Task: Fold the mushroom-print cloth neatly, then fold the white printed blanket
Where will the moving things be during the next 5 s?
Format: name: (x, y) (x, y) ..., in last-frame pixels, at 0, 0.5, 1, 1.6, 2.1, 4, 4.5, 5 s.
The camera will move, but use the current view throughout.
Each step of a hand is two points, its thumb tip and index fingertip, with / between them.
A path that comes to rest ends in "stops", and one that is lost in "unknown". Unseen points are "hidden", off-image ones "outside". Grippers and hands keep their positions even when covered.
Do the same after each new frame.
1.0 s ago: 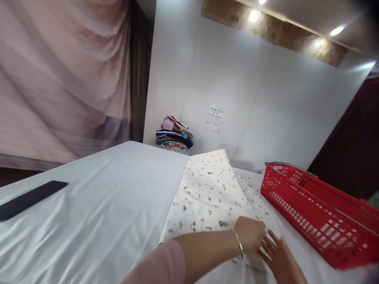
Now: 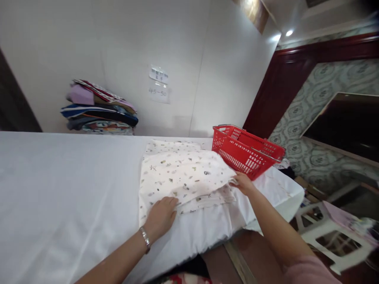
white printed blanket: (184, 174) (182, 173) (184, 174) (182, 173) (179, 175) (180, 132) (158, 135) (140, 166)
left hand: (173, 210)/(180, 202) (161, 217)/(165, 210) (175, 211)/(174, 205) (145, 207)/(156, 203) (130, 220)/(139, 211) (136, 99)/(140, 103) (86, 112)/(92, 113) (106, 203)/(106, 193)
right hand: (232, 176)/(230, 173) (234, 195)/(236, 194) (235, 154)/(236, 154) (232, 158)/(233, 156) (228, 194)/(230, 192) (228, 123)/(228, 121) (192, 152)/(192, 152) (156, 198)/(159, 199)

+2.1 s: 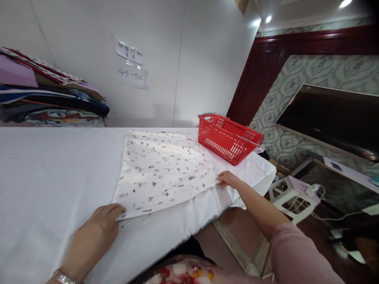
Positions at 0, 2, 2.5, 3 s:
white printed blanket: (166, 167) (163, 122) (136, 126) (118, 161)
left hand: (113, 221)/(123, 210) (101, 80)/(107, 86) (22, 96)/(34, 98) (78, 208)/(76, 197)
right hand: (215, 180)/(217, 178) (213, 111)/(214, 109) (178, 143)/(178, 143) (142, 194)/(146, 194)

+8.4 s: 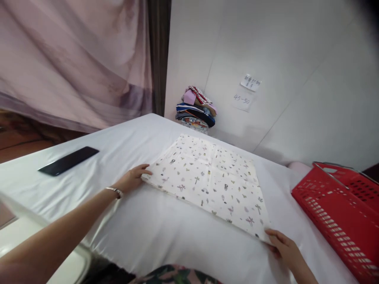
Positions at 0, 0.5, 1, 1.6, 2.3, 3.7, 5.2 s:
left hand: (143, 180)/(151, 175) (158, 194)/(166, 189) (182, 196)/(185, 194) (185, 195)/(186, 195) (186, 193)/(187, 193) (189, 199)/(190, 201) (192, 200)/(194, 200)
right hand: (269, 235)/(265, 233) (226, 224)/(219, 218) (210, 212)/(206, 206) (212, 209)/(206, 207) (209, 211)/(206, 205) (213, 206)/(207, 202) (208, 210)/(205, 204)

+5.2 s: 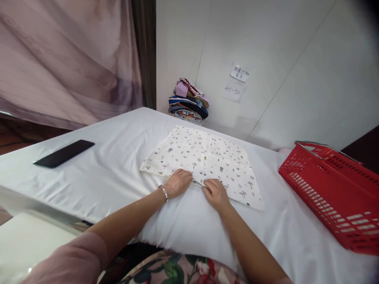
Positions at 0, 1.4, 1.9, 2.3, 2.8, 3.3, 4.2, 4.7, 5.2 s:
left hand: (191, 180)/(193, 181) (189, 183)/(194, 181) (191, 178)/(192, 179) (191, 178)/(192, 179) (199, 181)/(196, 184) (196, 184)/(195, 187) (196, 183)/(198, 183) (180, 174)/(184, 174) (148, 167)/(153, 169)

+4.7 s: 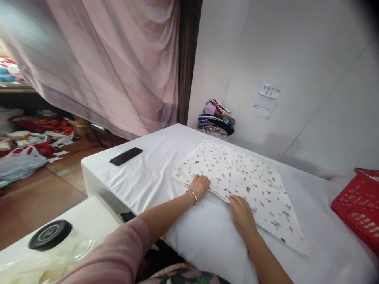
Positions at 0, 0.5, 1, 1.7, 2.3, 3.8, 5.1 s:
white printed blanket: (234, 180) (233, 178) (229, 172) (224, 171) (227, 170) (221, 169) (222, 173)
left hand: (205, 186)/(209, 186) (178, 174)/(182, 176) (210, 196)/(220, 189) (223, 196)/(228, 199) (225, 198)/(228, 200) (225, 199)/(228, 201) (225, 202)/(229, 206)
right hand: (233, 204)/(228, 199) (231, 206)/(225, 204) (230, 203)/(225, 200) (273, 223)/(264, 214) (315, 250)/(305, 236) (296, 237)/(305, 244) (302, 245)/(296, 233)

